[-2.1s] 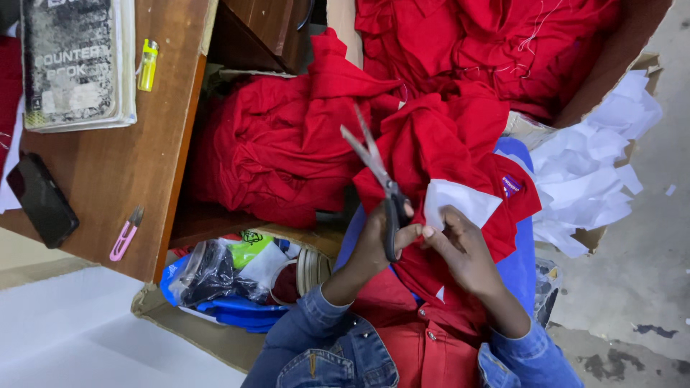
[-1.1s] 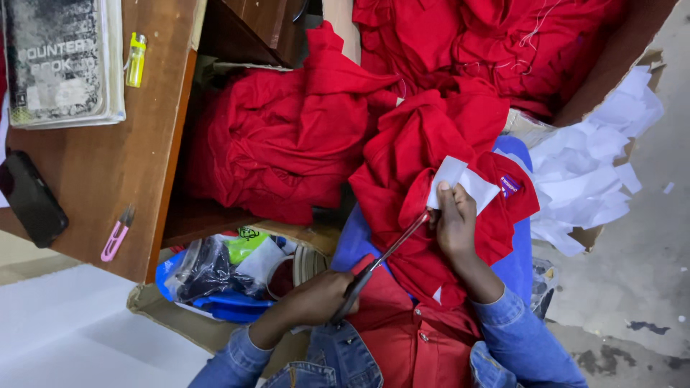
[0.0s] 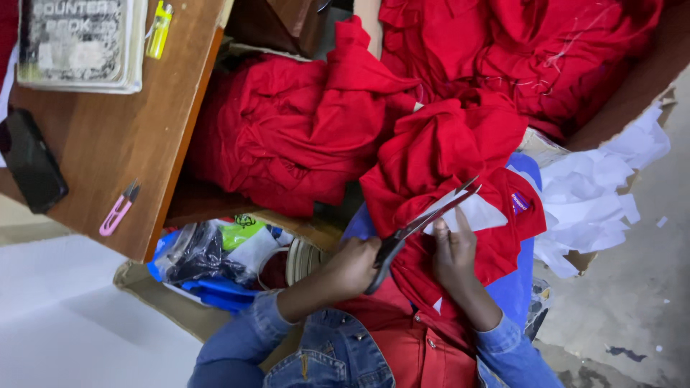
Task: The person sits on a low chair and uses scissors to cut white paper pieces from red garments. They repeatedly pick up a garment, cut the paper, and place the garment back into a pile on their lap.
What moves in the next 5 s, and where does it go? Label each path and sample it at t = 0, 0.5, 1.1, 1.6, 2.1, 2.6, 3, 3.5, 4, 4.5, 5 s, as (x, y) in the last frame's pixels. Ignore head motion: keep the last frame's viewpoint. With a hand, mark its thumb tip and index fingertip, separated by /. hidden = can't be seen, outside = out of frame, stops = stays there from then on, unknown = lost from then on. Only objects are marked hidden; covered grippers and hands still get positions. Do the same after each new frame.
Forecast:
black-handled scissors: (401, 235) (374, 235) (340, 255) (416, 165) (416, 154) (392, 265) (402, 250) (417, 237) (422, 235) (402, 231) (389, 245)
white backing paper piece: (469, 212) (466, 212) (426, 166) (457, 194) (476, 181) (485, 178) (493, 186) (486, 190) (484, 206) (480, 239) (445, 251)
left hand: (381, 266)/(375, 259) (339, 250)/(337, 236) (335, 283)/(328, 285) (426, 195)/(418, 177) (435, 192)/(430, 185) (364, 306)/(346, 296) (388, 285)/(372, 288) (407, 277)/(389, 283) (416, 274)/(399, 269) (364, 245)/(363, 231) (358, 277)/(358, 267)
right hand: (439, 222)/(431, 220) (469, 202)/(466, 220) (425, 168)/(421, 175) (460, 203)/(453, 211) (472, 194)/(465, 201) (489, 184)/(479, 187) (486, 193)/(476, 201) (491, 208)/(480, 215) (474, 224)/(463, 231) (477, 228)/(478, 223) (447, 245)/(446, 226)

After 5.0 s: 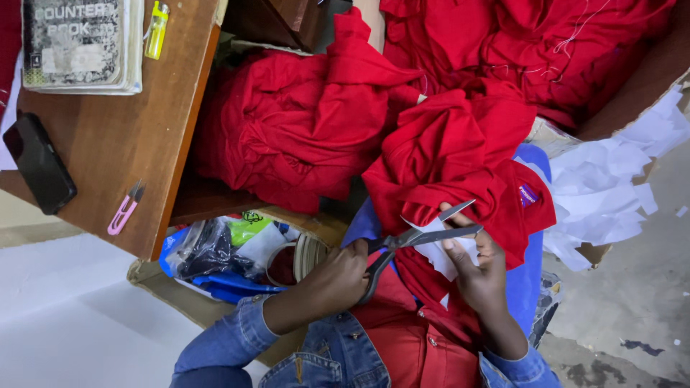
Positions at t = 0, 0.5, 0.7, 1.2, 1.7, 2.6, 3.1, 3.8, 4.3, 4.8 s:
black-handled scissors: (392, 242) (402, 215) (445, 153) (389, 135) (289, 150) (347, 106) (263, 81) (242, 125) (448, 217) (426, 191)
red polo shirt: (437, 162) (447, 166) (452, 170) (447, 186) (360, 129) (302, 105) (307, 106) (282, 128) stops
red polo shirt: (523, 213) (523, 213) (523, 213) (523, 213) (523, 213) (433, 173) (438, 151) (447, 177) (556, 276) (559, 269)
white backing paper piece: (447, 248) (430, 260) (497, 241) hidden hidden hidden hidden hidden hidden hidden
white backing paper piece: hidden hidden hidden hidden hidden (463, 255) (463, 255) (463, 255) (484, 269) (448, 279)
left hand: (361, 276)/(362, 265) (391, 242)/(381, 237) (453, 203)/(425, 169) (402, 173)/(397, 141) (332, 166)/(322, 142) (347, 125)/(319, 112) (269, 101)/(253, 97) (247, 151)/(224, 137) (446, 230)/(444, 225) (453, 260)/(450, 232)
right hand: (449, 242)/(448, 223) (434, 255)/(425, 254) (518, 234)/(494, 219) (503, 204)/(527, 163) (383, 204)/(393, 162) (447, 174)/(449, 167) (468, 171)/(463, 170) (527, 161)/(531, 164) (515, 230)/(506, 232) (464, 254)/(451, 247)

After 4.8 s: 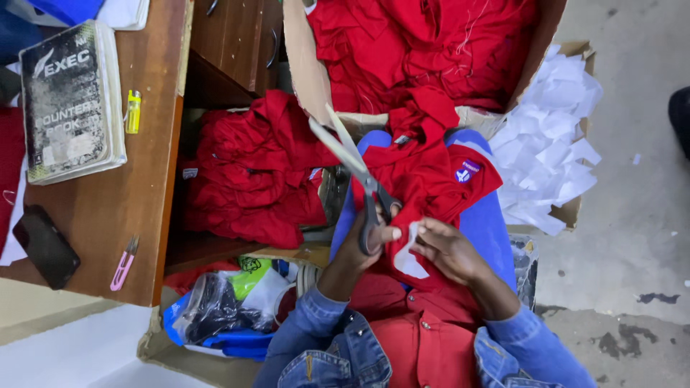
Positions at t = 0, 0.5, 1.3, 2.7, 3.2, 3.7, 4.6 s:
black-handled scissors: (368, 182) (350, 190) (332, 178) (364, 174) (352, 215) (383, 247) (400, 242)
red polo shirt: (426, 183) (417, 185) (400, 192) (404, 196) (405, 192) (397, 186) (390, 183)
white backing paper piece: (410, 254) (408, 243) (461, 179) (428, 188) (445, 173) (446, 175) (440, 193)
left hand: (405, 234)/(398, 212) (395, 234)/(394, 219) (384, 206)/(374, 199) (389, 212)/(383, 196) (365, 233)/(359, 233) (371, 280)/(369, 274) (396, 275)/(384, 263)
right hand: (424, 233)/(412, 231) (420, 236)/(409, 212) (457, 204)/(459, 191) (431, 207)/(433, 205) (462, 185)/(461, 175) (461, 201)/(457, 183) (446, 216)/(450, 241)

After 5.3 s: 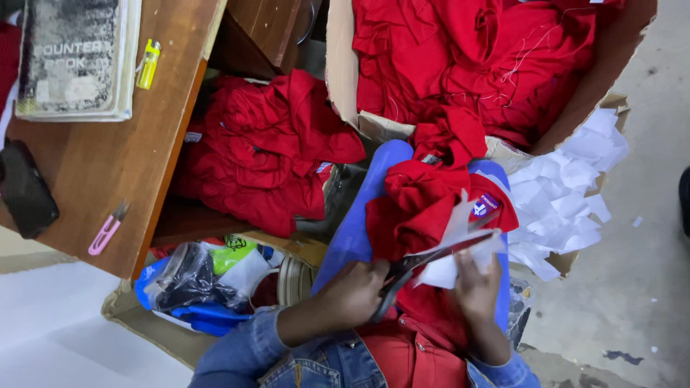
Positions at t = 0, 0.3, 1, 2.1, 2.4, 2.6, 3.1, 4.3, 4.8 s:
black-handled scissors: (410, 262) (378, 264) (398, 274) (392, 280) (387, 277) (390, 275) (385, 281) (383, 289) (353, 277)
white backing paper piece: (458, 246) (447, 253) (466, 252) (461, 278) (500, 264) (477, 266) (454, 273) (457, 311) (448, 298)
left hand: (389, 291)/(382, 281) (337, 275)/(340, 265) (379, 301)/(370, 287) (349, 285)/(355, 276) (361, 295)/(356, 280) (366, 305)/(362, 283) (365, 309)/(360, 296) (341, 285)/(350, 276) (318, 301)/(319, 288)
right hand: (466, 249)/(463, 266) (479, 234)/(441, 236) (467, 258)/(459, 251) (455, 265)/(450, 244) (500, 248)/(497, 242) (478, 251)/(472, 249) (452, 261)/(452, 269) (435, 278)/(432, 278) (435, 264)/(439, 256)

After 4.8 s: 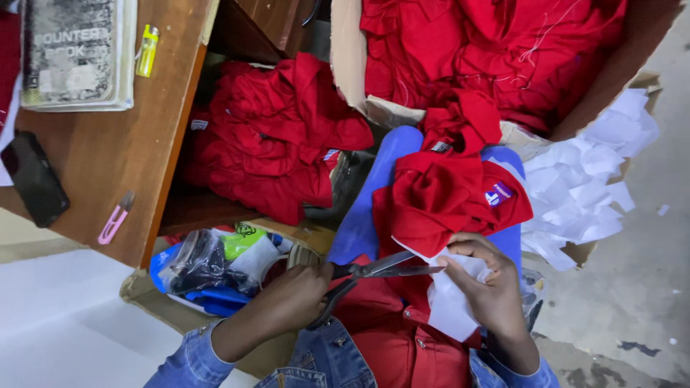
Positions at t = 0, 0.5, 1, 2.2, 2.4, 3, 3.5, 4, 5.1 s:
black-handled scissors: (358, 272) (366, 273) (439, 175) (249, 114) (245, 95) (375, 180) (391, 189) (401, 214) (393, 175)
red polo shirt: (442, 199) (435, 202) (448, 208) (313, 102) (305, 117) stops
red polo shirt: hidden hidden hidden (438, 238) (434, 230) (424, 246) (428, 260) (419, 230) (412, 269)
white backing paper piece: (455, 296) (432, 301) (468, 275) hidden hidden hidden hidden hidden hidden
white backing paper piece: hidden hidden hidden hidden hidden (409, 223) (435, 232) (476, 223) (450, 211)
left hand: (323, 295)/(324, 282) (328, 298)/(331, 289) (444, 215)/(422, 171) (258, 131)/(255, 132) (253, 111)/(245, 120) (403, 228)/(402, 211) (415, 220)/(417, 210) (446, 262)/(443, 247) (427, 227)/(406, 233)
right hand: (442, 261)/(446, 253) (418, 268)/(418, 258) (470, 250)/(462, 244) (493, 185)/(518, 190) (497, 196)/(506, 195) (425, 231)/(419, 218) (451, 249)/(471, 246) (511, 260)/(502, 245) (444, 266)/(470, 232)

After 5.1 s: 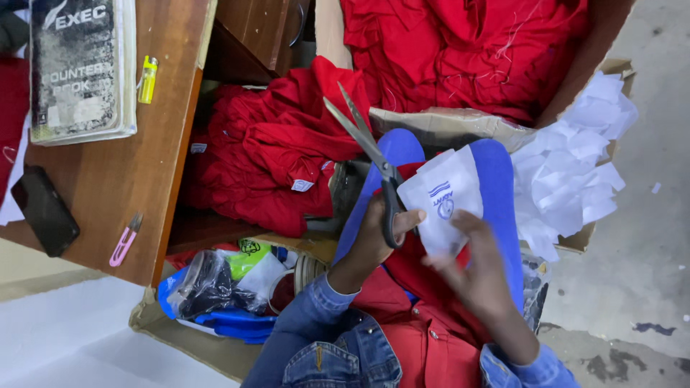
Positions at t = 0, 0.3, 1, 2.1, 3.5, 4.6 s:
black-handled scissors: (387, 170) (402, 174) (410, 261) (428, 248) (444, 165) (417, 239)
red polo shirt: (415, 259) (423, 249) (437, 213) (426, 207) (446, 222) (430, 214)
white backing paper piece: (444, 199) (447, 203) (506, 200) (479, 220) (522, 184) (486, 178)
left hand: (424, 215)/(405, 224) (436, 228)/(429, 221) (391, 289)/(385, 282) (417, 280)/(406, 272) (443, 196)/(431, 188) (402, 269)/(397, 262)
right hand: (445, 253)/(466, 218) (442, 234)/(440, 225) (511, 204)/(503, 191) (472, 232)/(476, 253) (539, 164)/(541, 173) (475, 199)/(475, 222)

